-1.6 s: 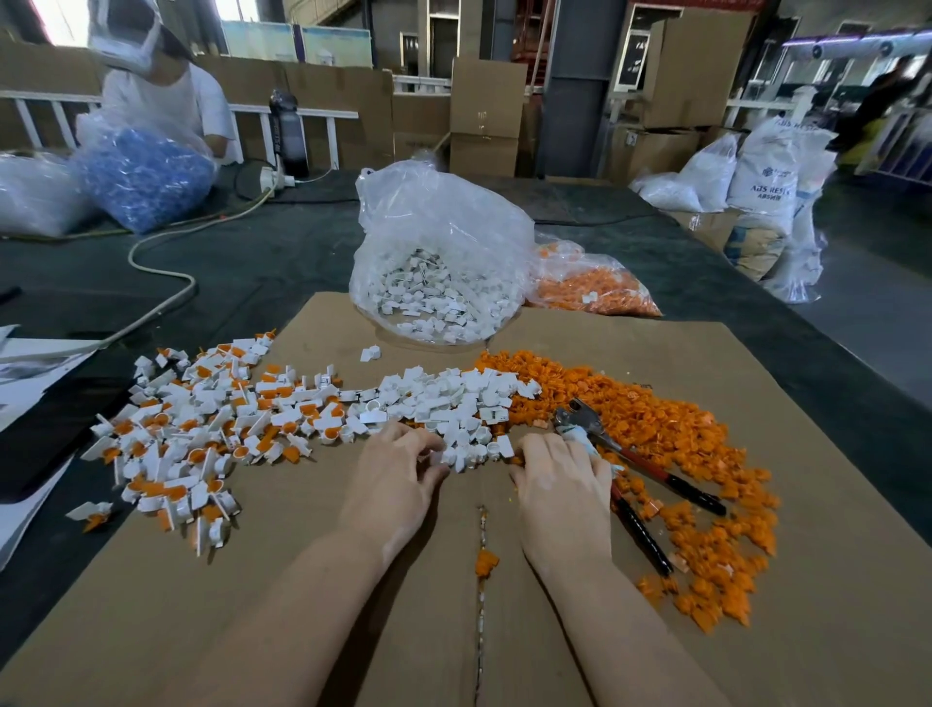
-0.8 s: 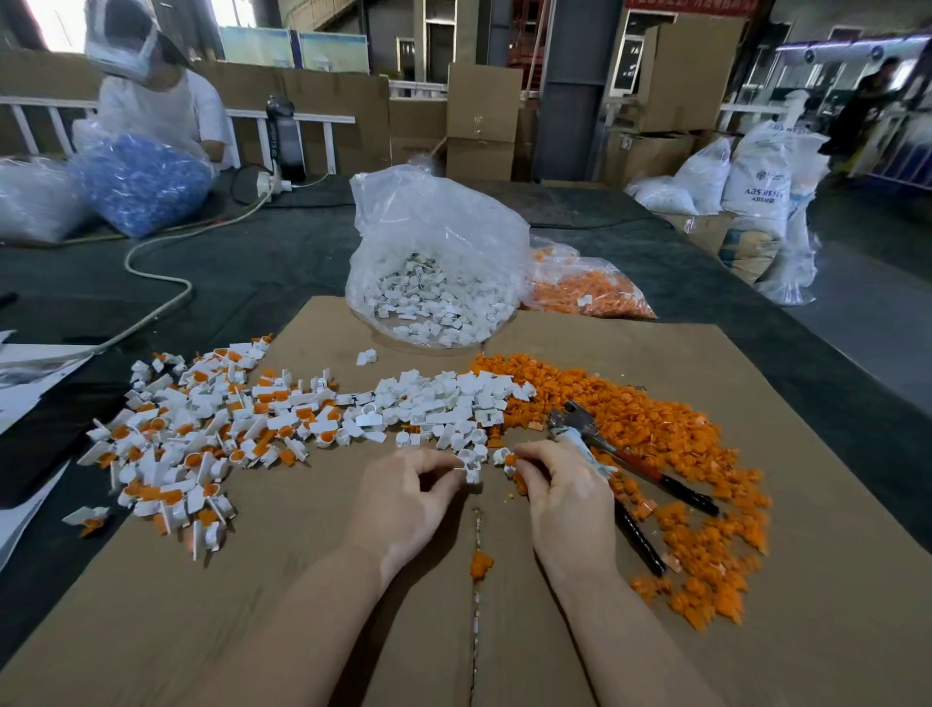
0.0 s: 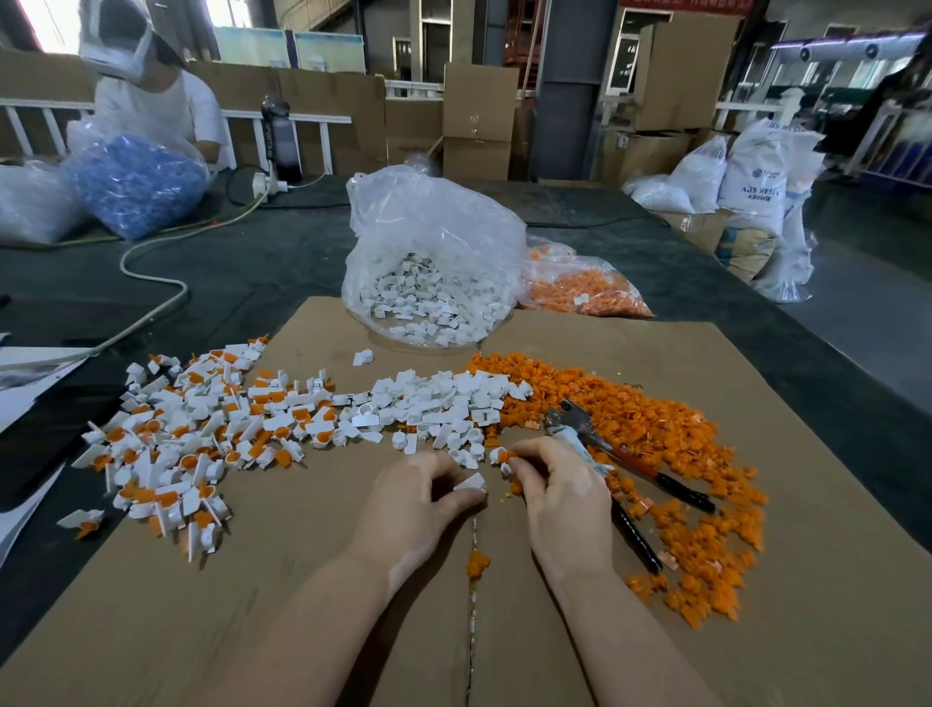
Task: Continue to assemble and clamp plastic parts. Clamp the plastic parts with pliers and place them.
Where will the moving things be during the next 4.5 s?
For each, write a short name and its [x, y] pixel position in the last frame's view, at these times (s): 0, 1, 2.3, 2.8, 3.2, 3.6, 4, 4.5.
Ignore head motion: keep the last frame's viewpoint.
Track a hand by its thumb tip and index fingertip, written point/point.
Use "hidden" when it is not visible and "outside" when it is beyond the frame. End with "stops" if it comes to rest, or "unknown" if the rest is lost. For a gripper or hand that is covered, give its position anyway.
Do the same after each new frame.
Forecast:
red and black handled pliers: [609, 466] [609, 466] [609, 466] [594, 458] [513, 477] [511, 484] [510, 486] [591, 464]
small white plastic part: [470, 483] [474, 466] [468, 455] [459, 439] [449, 430] [448, 432] [446, 433] [472, 449]
small orange plastic part: [505, 468] [486, 475] [480, 462] [466, 445] hidden hidden hidden [470, 462]
left hand: [489, 485]/[466, 489] [474, 467]/[479, 459] [476, 454]/[476, 446] [466, 439]/[467, 427] [454, 433]/[453, 420] [450, 435]/[449, 423] [449, 439]/[447, 426] [463, 442]/[479, 421]
right hand: [512, 453]/[506, 447] [489, 475]/[505, 497] [496, 460]/[509, 425] [570, 450]/[609, 439] [492, 474]/[513, 502] [491, 494]/[510, 502] [486, 492]/[511, 497] [557, 461]/[601, 436]

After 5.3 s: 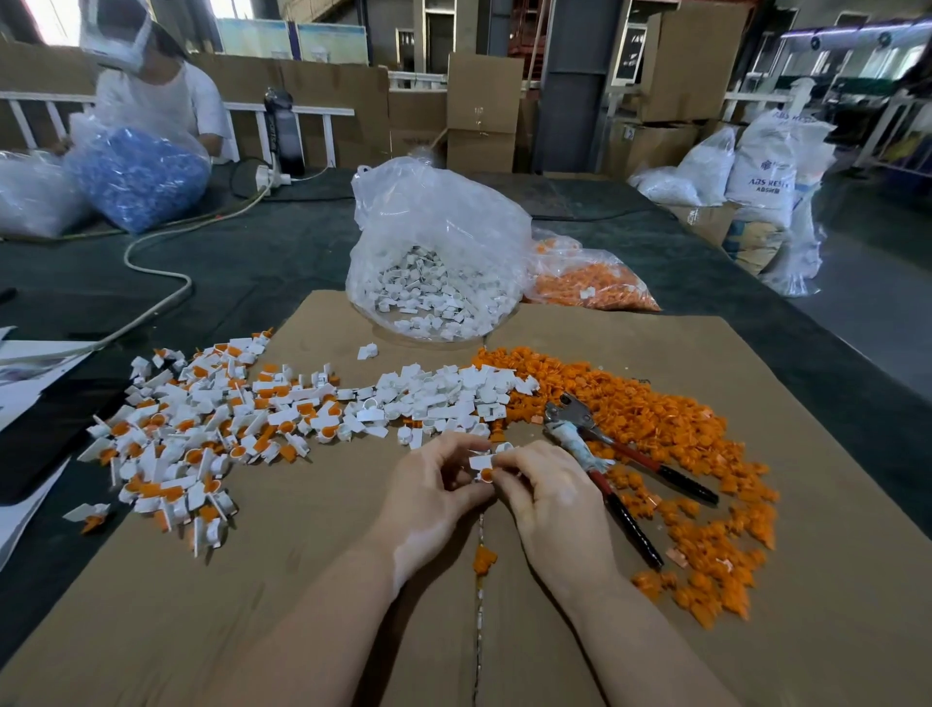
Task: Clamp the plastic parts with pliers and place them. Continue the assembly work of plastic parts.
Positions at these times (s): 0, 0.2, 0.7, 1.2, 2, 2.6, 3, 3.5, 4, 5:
red and black handled pliers: [609, 462] [609, 462] [609, 462] [609, 462] [609, 462] [609, 462] [609, 462] [609, 462] [609, 462] [591, 449]
small white plastic part: [481, 462] [481, 464] [343, 433] [327, 448] stops
small orange plastic part: [486, 474] [486, 474] [342, 438] [339, 454] stops
small white plastic part: hidden hidden [452, 461] [452, 461] [491, 469] [480, 449] [485, 456] [484, 456] [477, 460] [467, 437]
small orange plastic part: hidden hidden hidden hidden [523, 453] [497, 459] [496, 465] [495, 463] [493, 464] [475, 443]
left hand: [497, 484]/[497, 443] [497, 481]/[498, 451] [356, 428]/[361, 413] [414, 436]/[430, 419] [493, 464]/[499, 451] [482, 449]/[485, 443] [481, 467]/[487, 461] [475, 467]/[488, 459] [477, 468]/[492, 446] [471, 437]/[472, 426]
right hand: [497, 474]/[496, 469] [499, 473]/[499, 469] [518, 487]/[530, 486] [522, 462]/[523, 464] [527, 454]/[514, 424] [501, 460]/[506, 471] [496, 465]/[516, 490] [490, 469]/[501, 486] [493, 470]/[483, 443] [570, 440]/[606, 433]

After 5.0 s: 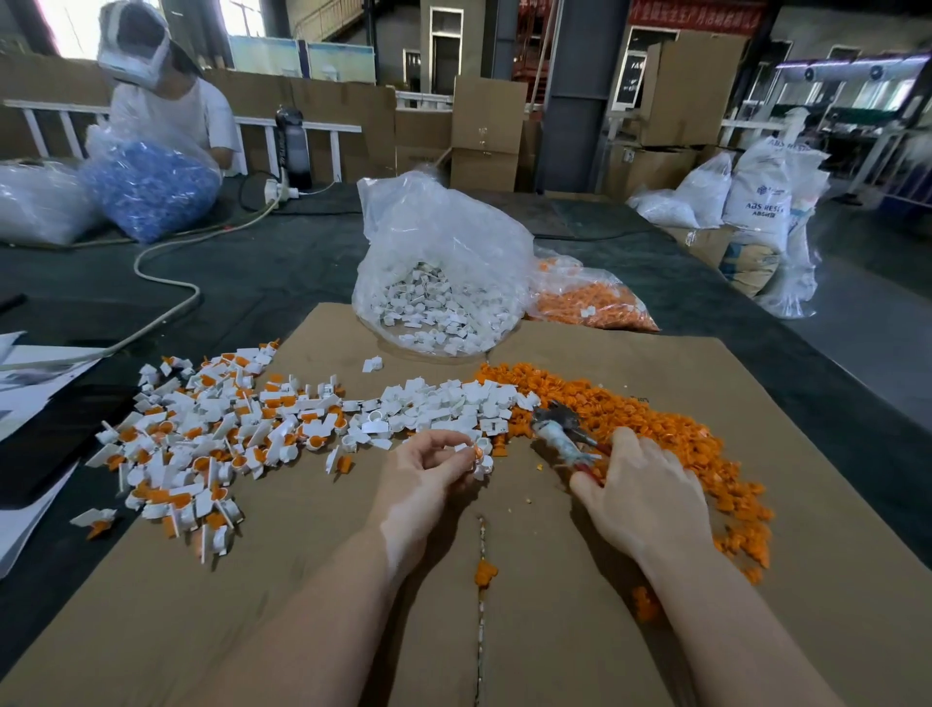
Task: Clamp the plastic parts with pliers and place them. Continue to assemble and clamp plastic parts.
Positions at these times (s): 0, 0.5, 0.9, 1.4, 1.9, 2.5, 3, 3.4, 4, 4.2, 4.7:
red and black handled pliers: [591, 465] [524, 486] [518, 490] [516, 490] [586, 467] stops
small white plastic part: [470, 450] [461, 441] [457, 442] [454, 442] [479, 458] [484, 473] [348, 442] hidden hidden hidden hidden
small orange plastic part: [478, 456] hidden hidden hidden [481, 471] [488, 484] hidden hidden hidden hidden hidden
small white plastic part: hidden hidden hidden hidden hidden hidden [447, 473] [447, 473] [477, 469] [477, 470] [479, 483]
left hand: [474, 450]/[475, 440] [460, 444]/[458, 433] [456, 448]/[455, 438] [456, 446]/[453, 437] [466, 447]/[476, 422] [498, 490]/[495, 451] [339, 440]/[350, 424] [403, 451]/[418, 433] [481, 463]/[474, 462] [480, 467]/[475, 468] [475, 466]/[476, 474]
right hand: [571, 456]/[605, 449] [506, 481]/[521, 514] [498, 484]/[521, 520] [489, 478]/[519, 505] [559, 481]/[607, 438] [496, 484]/[496, 480] [520, 508]/[509, 457] [502, 476]/[491, 417] [513, 472]/[500, 452] [494, 469]/[499, 460] [500, 469]/[493, 469]

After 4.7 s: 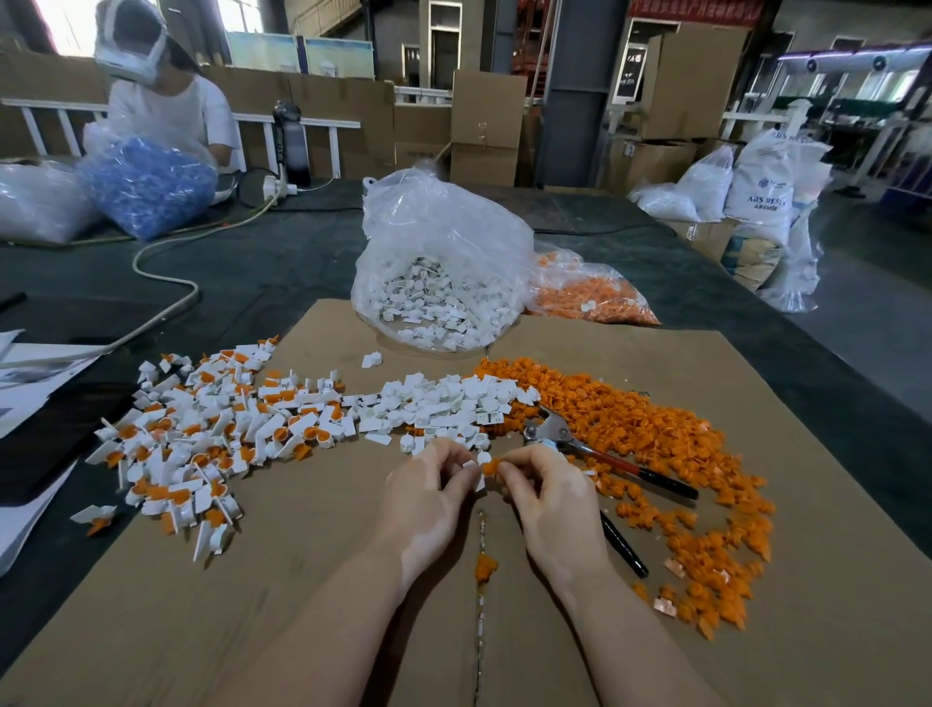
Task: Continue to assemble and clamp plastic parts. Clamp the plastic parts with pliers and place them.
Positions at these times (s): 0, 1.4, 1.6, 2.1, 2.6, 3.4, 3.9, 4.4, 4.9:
red and black handled pliers: [591, 468] [591, 468] [591, 468] [591, 468] [591, 468] [591, 468] [591, 468] [583, 465] [529, 465]
small white plastic part: [479, 478] [477, 469] [487, 474] [479, 467] [478, 467] [472, 474] [473, 464] [467, 453] [459, 433]
small orange plastic part: [489, 468] [490, 461] [495, 458] [495, 459] [486, 477] [477, 465] [482, 470] [477, 457] [466, 433]
left hand: [475, 461]/[476, 469] [469, 460]/[476, 459] [481, 466]/[497, 450] [478, 464]/[492, 443] [478, 471]/[480, 467] [464, 454]/[473, 451] [476, 463]/[475, 455] [476, 450]/[472, 446] [469, 437]/[467, 432]
right hand: [500, 464]/[492, 464] [496, 463]/[494, 472] [504, 458]/[496, 465] [502, 456]/[498, 469] [486, 478]/[501, 494] [482, 476]/[468, 448] [479, 476]/[474, 445] [567, 471]/[604, 452] [510, 443]/[523, 487]

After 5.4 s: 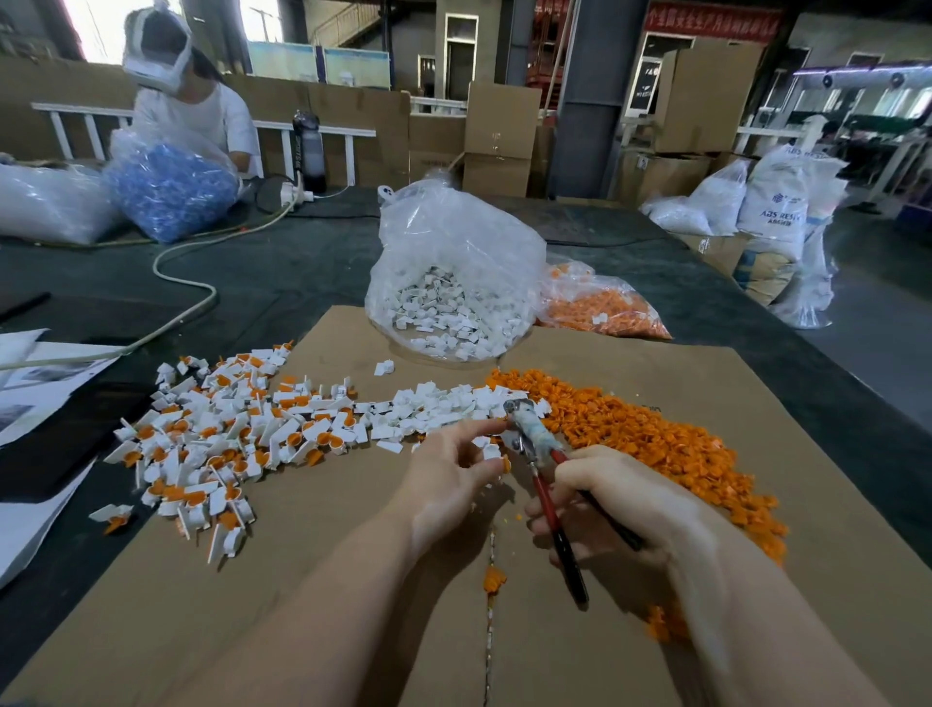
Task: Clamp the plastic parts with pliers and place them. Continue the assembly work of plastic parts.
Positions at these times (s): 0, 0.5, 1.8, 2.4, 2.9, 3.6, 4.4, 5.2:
red and black handled pliers: [553, 475] [544, 478] [533, 502] [587, 472] stops
small white plastic part: [491, 452] [490, 458] [473, 445] [487, 456] [490, 476] [489, 481] [362, 441] [358, 450]
small orange plastic part: [505, 464] [500, 471] hidden [486, 469] [487, 478] [490, 492] [362, 448] [346, 455]
left hand: [503, 455]/[513, 413] [495, 459]/[485, 400] [474, 451]/[473, 442] [470, 449]/[491, 442] [481, 467]/[499, 455] [506, 500]/[508, 470] [352, 457]/[357, 415] [454, 454]/[459, 447]
right hand: [550, 499]/[533, 492] [551, 519]/[536, 505] [503, 500]/[515, 519] [546, 467]/[591, 441] [497, 495]/[494, 486] [502, 495]/[496, 488] [525, 496]/[513, 485] [540, 489]/[530, 479]

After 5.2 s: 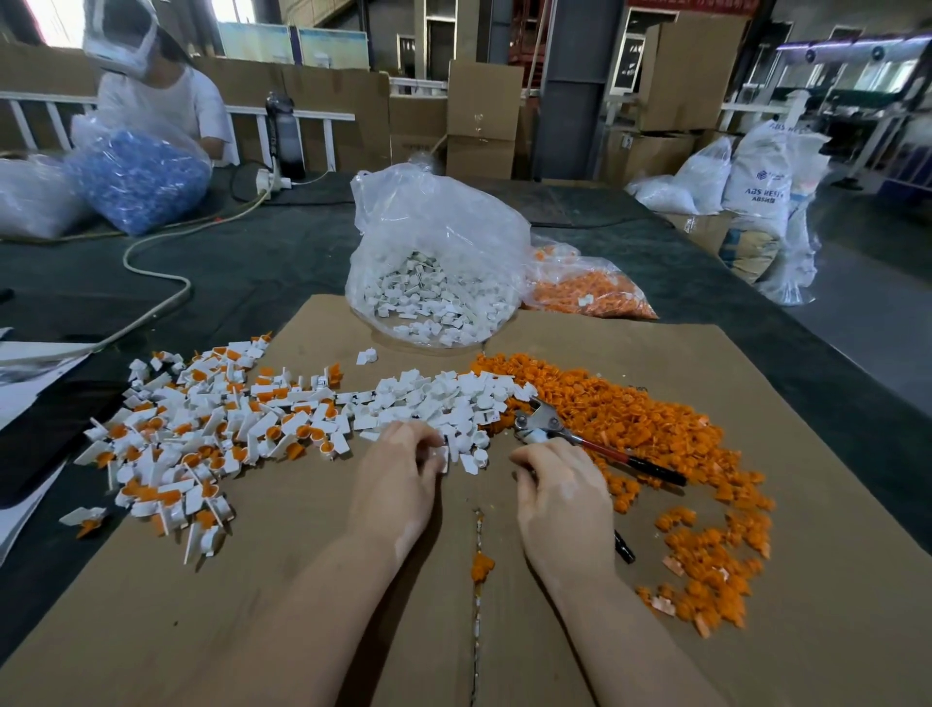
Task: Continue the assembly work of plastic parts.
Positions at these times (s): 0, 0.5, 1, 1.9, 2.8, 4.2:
small white plastic part: [441, 458] [482, 466] [490, 467] [475, 451] stops
small orange plastic part: hidden hidden [513, 462] [489, 461] stops
left hand: [438, 441]/[443, 434] [493, 463]/[486, 450] [490, 454]/[495, 441] [474, 451]/[482, 440] [474, 459]/[479, 449] [483, 454]/[476, 446]
right hand: [526, 473]/[515, 463] [614, 469]/[589, 453] [525, 461]/[508, 443] [493, 465]/[497, 472] [484, 474]/[494, 488] [509, 462]/[530, 422]

